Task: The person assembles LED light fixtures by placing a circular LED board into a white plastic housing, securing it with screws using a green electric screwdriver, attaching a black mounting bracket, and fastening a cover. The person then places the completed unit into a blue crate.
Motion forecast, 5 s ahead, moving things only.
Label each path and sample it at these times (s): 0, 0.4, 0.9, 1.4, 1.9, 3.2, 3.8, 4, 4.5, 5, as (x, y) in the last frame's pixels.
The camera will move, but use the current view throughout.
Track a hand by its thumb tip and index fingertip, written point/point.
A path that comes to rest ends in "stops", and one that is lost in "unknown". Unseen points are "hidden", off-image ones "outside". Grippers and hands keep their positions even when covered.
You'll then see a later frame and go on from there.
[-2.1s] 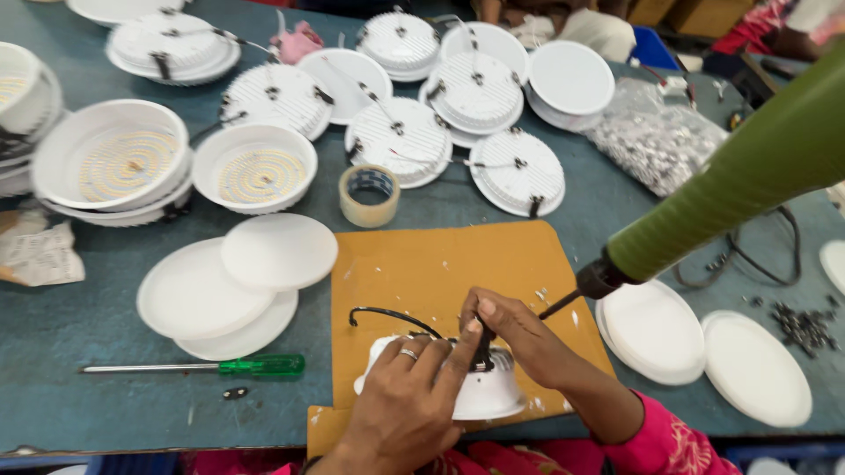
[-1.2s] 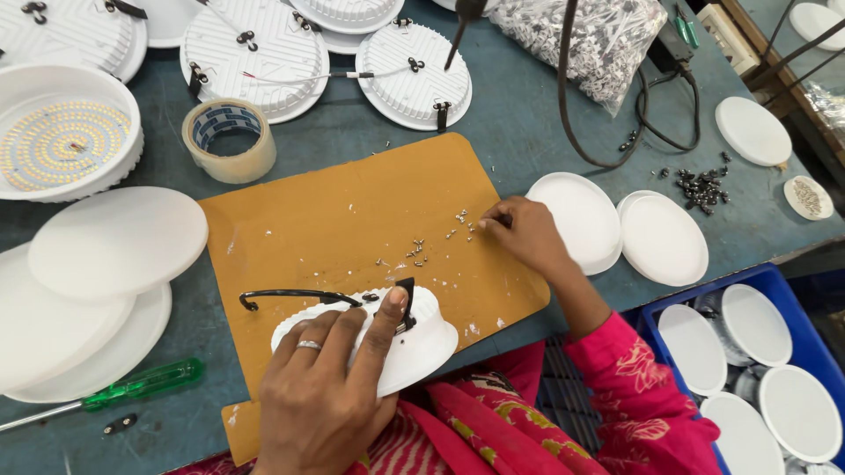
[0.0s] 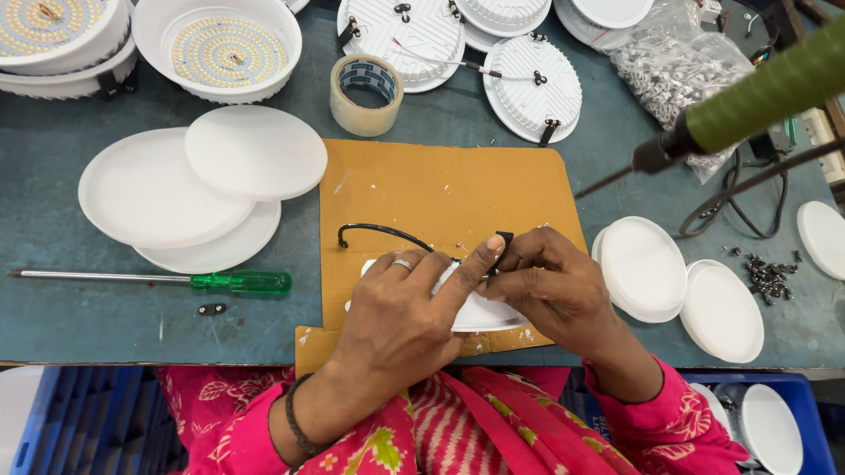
green electric screwdriver: (746, 108) (746, 108) (718, 23) (793, 83) (770, 257) (760, 236) (762, 248) (754, 260) (756, 271) (745, 263)
left hand: (460, 320)/(493, 233) (453, 305)/(485, 227) (451, 300)/(488, 223) (466, 291)/(491, 219) (476, 295)/(492, 219) (476, 312)/(503, 224) (472, 308)/(504, 224) (466, 300)/(507, 225) (473, 286)/(510, 228) (465, 286)/(507, 227)
right hand: (496, 293)/(489, 288) (489, 287)/(484, 270) (766, 65)/outside outside outside/(785, 207) outside/(815, 184) outside/(813, 193) outside/(823, 192) outside/(806, 199) outside/(802, 194)

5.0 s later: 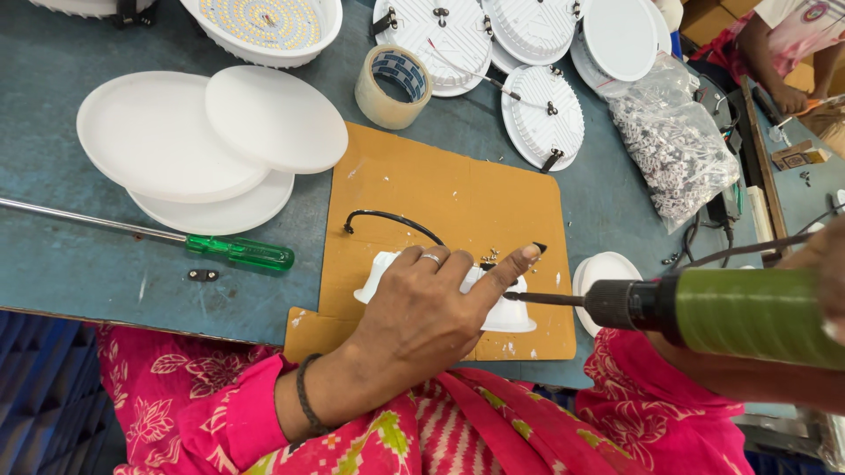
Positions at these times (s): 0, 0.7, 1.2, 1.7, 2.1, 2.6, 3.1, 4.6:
white round LED housing with black cable: (446, 293) (412, 345) (421, 303) (388, 264) (408, 260) (396, 267) (373, 253) (416, 265)
green electric screwdriver: (726, 311) (669, 293) (758, 252) (686, 235) (640, 224) (612, 199) (599, 157) (620, 226)
small black cable clamp: hidden (444, 314) (448, 301) (399, 265) (413, 255) (395, 262) (357, 260) (430, 271)
left hand: (470, 295)/(525, 244) (398, 367)/(421, 345) (375, 307)/(410, 305) (345, 277)/(354, 245) (396, 274)/(401, 216) (374, 273)/(390, 222) (378, 275)/(375, 246) (439, 313)/(430, 268)
right hand: (834, 332)/(773, 259) (803, 315)/(740, 258) (798, 301)/(746, 231) (676, 197)/(640, 141) (684, 261)/(660, 199) (655, 243)/(610, 157) (638, 225)/(572, 178) (723, 279)/(638, 182)

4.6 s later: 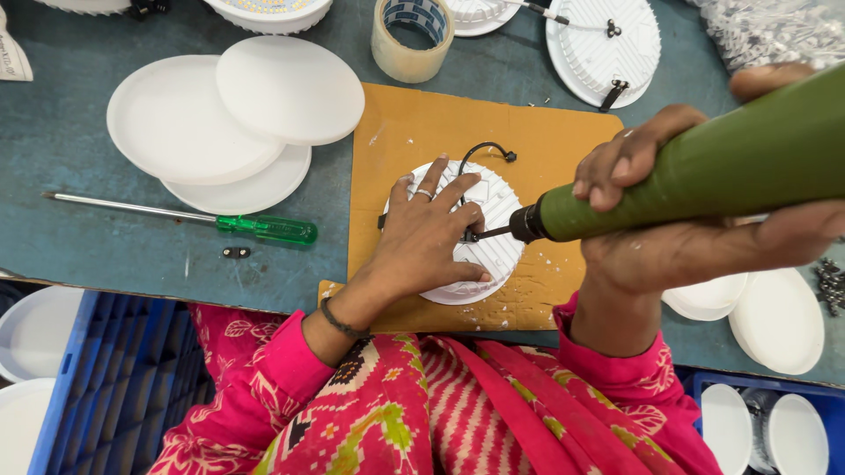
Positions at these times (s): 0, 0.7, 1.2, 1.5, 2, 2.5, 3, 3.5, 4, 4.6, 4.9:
green electric screwdriver: (693, 172) (701, 177) (698, 164) (714, 157) (719, 159) (699, 162) (703, 153) outside stops
small black cable clamp: (470, 236) (471, 233) (472, 233) (469, 231) (468, 231) (467, 232) (465, 234) (371, 186) (380, 194) (365, 204) (365, 204)
left hand: (482, 279)/(471, 233) (481, 254)/(475, 228) (482, 253)/(475, 228) (481, 244)/(474, 228) (478, 243)/(473, 228) (466, 241)/(471, 233) (470, 247)/(469, 233) (377, 194)/(372, 181) (383, 199)/(387, 176) (499, 139)/(501, 138) (517, 69)/(512, 95)
right hand: (837, 235)/(716, 112) outside/(746, 108) outside/(702, 95) outside/(669, 122) outside/(728, 101) outside/(736, 88) outside/(704, 111) (609, 158)/(579, 136) (465, 193)/(482, 177) (474, 212)/(482, 207) (469, 208)/(479, 200)

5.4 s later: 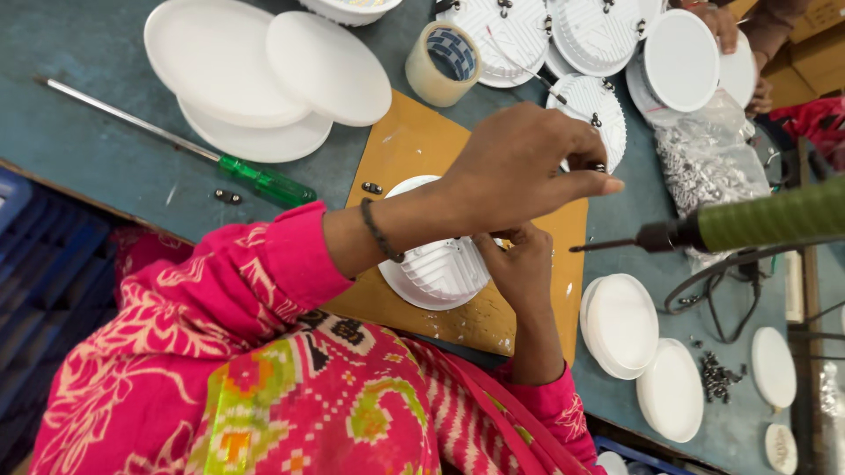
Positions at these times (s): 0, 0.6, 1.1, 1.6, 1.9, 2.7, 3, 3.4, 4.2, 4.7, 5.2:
white round LED housing with black cable: (433, 244) (440, 244) (461, 255) (462, 259) (455, 253) (452, 257) (446, 248) (444, 250) (446, 254) (451, 243) (447, 240)
left hand: (614, 185)/(588, 173) (630, 220)/(597, 196) (665, 253)/(623, 224) (678, 274)/(631, 245) (649, 289)/(622, 265) (631, 253)/(593, 227) (618, 295)/(583, 267) (558, 372)/(546, 346) (509, 417)/(499, 403) (489, 400)/(472, 383) (444, 293)/(447, 271)
right hand: (476, 229)/(485, 220) (487, 254)/(485, 216) (519, 280)/(515, 238) (527, 291)/(526, 252) (523, 286)/(524, 249) (499, 266)/(508, 234) (492, 283)/(503, 259) (469, 269)/(483, 264) (483, 267)/(492, 262) (477, 267)/(479, 259) (479, 275)/(468, 256)

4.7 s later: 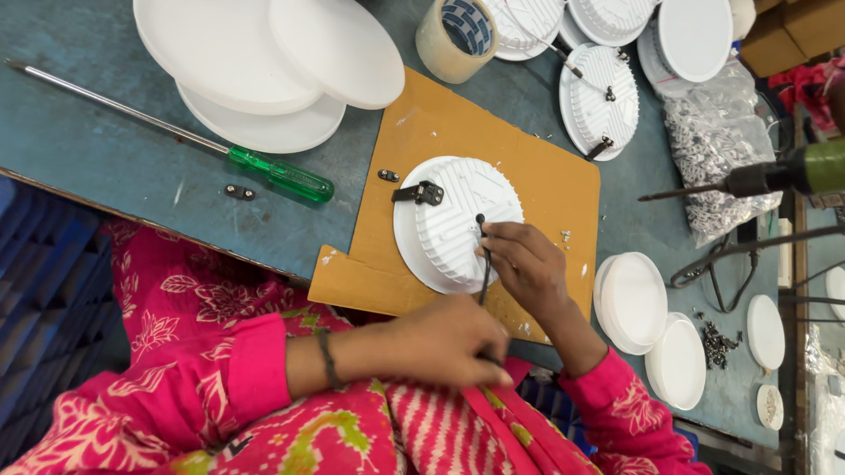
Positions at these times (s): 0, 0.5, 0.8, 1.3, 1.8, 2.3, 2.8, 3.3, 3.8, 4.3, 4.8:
white round LED housing with black cable: (458, 224) (453, 221) (449, 228) (451, 228) (454, 241) (461, 225) (459, 227) stops
green electric screwdriver: (808, 172) (808, 172) (808, 172) (808, 172) (808, 172) (808, 172) (808, 172) (808, 172) (808, 172) (748, 127) (743, 180)
small black cable clamp: (388, 175) (388, 175) (388, 175) (388, 175) (381, 177) (501, 204) (476, 232) (478, 226) (478, 233) stops
left hand: (503, 386)/(484, 368) (453, 279)/(455, 255) (459, 290)/(462, 263) (464, 291)/(453, 271) (469, 287)/(468, 262) (474, 286)/(469, 265) (475, 288)/(466, 267) (468, 242)/(473, 238) (460, 236)/(462, 235) (464, 237)/(467, 232) (460, 241)/(459, 240)
right hand: (484, 248)/(488, 240) (487, 257)/(476, 237) (476, 275)/(466, 257) (495, 211)/(484, 195) (383, 191)/(382, 178) (506, 222)/(505, 206) (488, 251)/(482, 237) (486, 248)/(482, 242) (672, 175)/(719, 151) (737, 113)/(703, 91) outside/(801, 144)

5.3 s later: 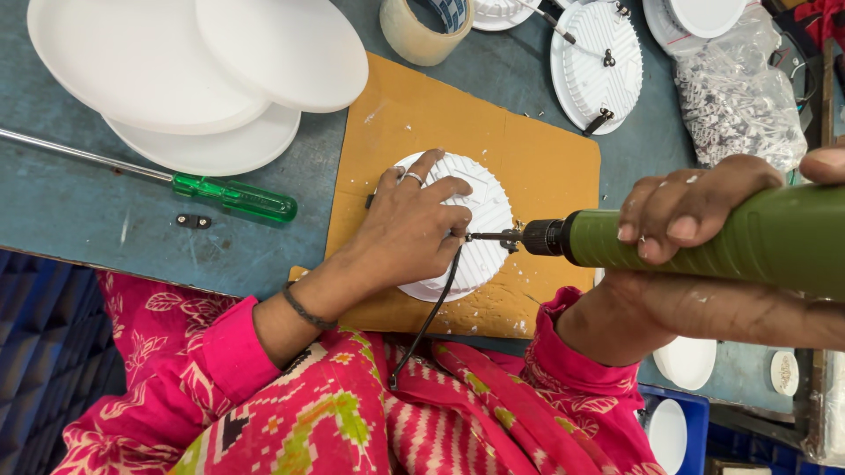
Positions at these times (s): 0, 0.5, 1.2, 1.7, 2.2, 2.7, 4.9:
white round LED housing with black cable: (445, 226) (445, 226) (443, 225) (442, 223) (448, 223) (457, 218) outside
green electric screwdriver: (713, 240) (701, 244) (716, 253) (709, 241) (660, 228) (561, 227) hidden
left hand: (453, 236)/(452, 234) (452, 235)/(450, 236) (452, 235)/(448, 231) (465, 279)/(449, 231) (469, 277)/(452, 225) (480, 273)/(465, 215) outside
right hand: outside/(781, 179) outside/(761, 203) outside/(729, 199) outside/(797, 168) (773, 278)/(698, 212) (617, 230)/(630, 203) unknown

